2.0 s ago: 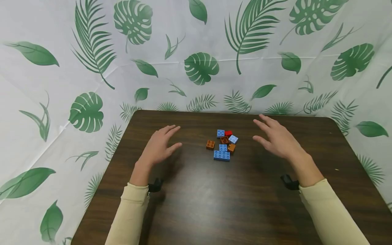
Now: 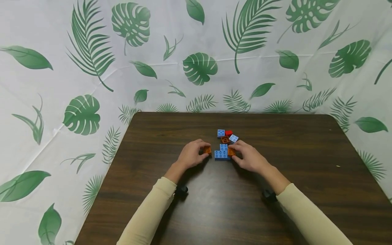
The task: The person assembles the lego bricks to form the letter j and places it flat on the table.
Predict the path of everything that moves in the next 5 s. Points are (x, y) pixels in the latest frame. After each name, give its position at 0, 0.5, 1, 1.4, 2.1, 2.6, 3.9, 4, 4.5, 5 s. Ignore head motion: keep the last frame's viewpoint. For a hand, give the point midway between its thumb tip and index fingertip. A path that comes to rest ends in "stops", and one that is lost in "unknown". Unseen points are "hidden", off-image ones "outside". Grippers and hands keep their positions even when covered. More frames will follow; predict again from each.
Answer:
orange 2x2 lego brick: (208, 150) (210, 151) (214, 152) stops
left hand: (211, 150) (214, 151) (217, 152) (218, 153) stops
right hand: (232, 153) (230, 152) (230, 152) (231, 152) (232, 152) (232, 152) (230, 153) (231, 150) (236, 140) (237, 142)

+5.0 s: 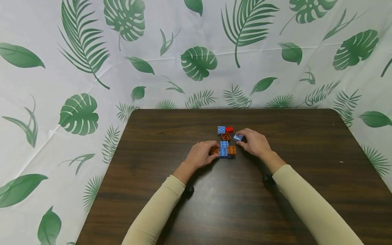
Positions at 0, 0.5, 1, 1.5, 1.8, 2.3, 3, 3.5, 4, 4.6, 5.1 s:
pale blue 2x2 lego brick: (238, 137) (239, 137) (233, 146) stops
blue 2x2 lego brick: (224, 144) (224, 144) (224, 144) (224, 144) (224, 144) (224, 144) (224, 144) (224, 144) (224, 145) (235, 141) (244, 143)
right hand: (238, 139) (239, 137) (233, 147) (231, 148) (231, 147) (232, 148) (232, 150) (231, 150) (230, 141) (239, 141) (246, 144)

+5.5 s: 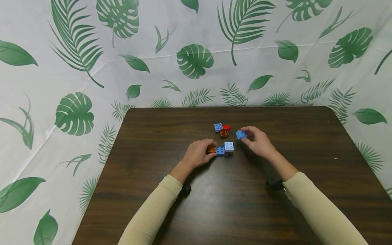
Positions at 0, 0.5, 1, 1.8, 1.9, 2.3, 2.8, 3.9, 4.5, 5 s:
blue 2x2 lego brick: (241, 135) (234, 137) (230, 143) stops
orange 2x2 lego brick: (224, 133) (224, 133) (224, 133) (224, 133) (224, 133) (224, 133) (224, 133) (225, 133) (232, 134) (237, 136)
right hand: (243, 135) (235, 137) (231, 144) (230, 144) (230, 144) (230, 144) (230, 145) (233, 138) (237, 142) (237, 139)

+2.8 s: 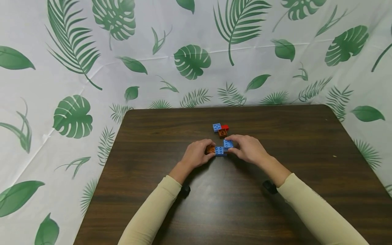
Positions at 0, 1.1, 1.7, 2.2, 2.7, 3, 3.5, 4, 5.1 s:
orange 2x2 lego brick: (223, 133) (223, 133) (231, 134) (235, 136) (236, 138) (239, 134) (238, 127) (234, 124) (231, 140)
right hand: (228, 145) (231, 138) (235, 142) (236, 139) (235, 139) (239, 136) (236, 127) (232, 126) (229, 141)

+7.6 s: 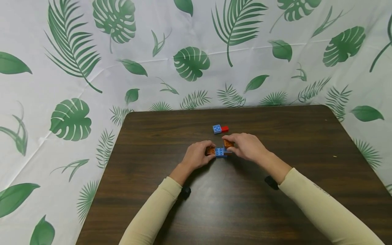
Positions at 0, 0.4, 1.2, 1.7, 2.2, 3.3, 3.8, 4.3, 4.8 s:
pale blue 2x2 lego brick: (217, 129) (217, 129) (217, 129) (217, 128) (223, 133) (239, 129) (241, 130) (237, 131) (230, 136)
right hand: (227, 144) (227, 144) (228, 130) (227, 133) (231, 138) (240, 130) (241, 132) (234, 131) (230, 136)

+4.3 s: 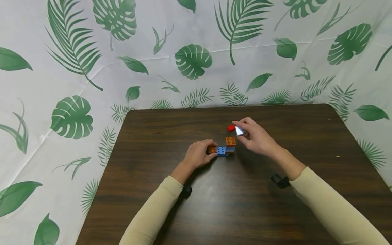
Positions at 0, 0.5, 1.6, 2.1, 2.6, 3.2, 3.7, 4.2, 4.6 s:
long blue 2x4 lego brick: (222, 152) (222, 152) (221, 151) (221, 151) (222, 151) (223, 153) (227, 155) stops
orange 2x2 lego brick: (213, 150) (213, 150) (213, 149) (213, 149) (213, 149) (214, 150) (219, 150) stops
orange 2x2 lego brick: (230, 153) (230, 152) hidden hidden hidden (231, 152) (236, 151) stops
blue 2x2 lego brick: (230, 148) (230, 148) (230, 149) (230, 149) (230, 148) (231, 147) (235, 141) stops
pale blue 2x2 lego brick: (239, 131) (233, 135) (231, 139) (231, 139) (231, 139) (232, 137) (236, 130) (234, 132) (234, 133)
right hand: (237, 131) (232, 136) (231, 139) (231, 140) (231, 140) (234, 142) (240, 138) (240, 140) (240, 142)

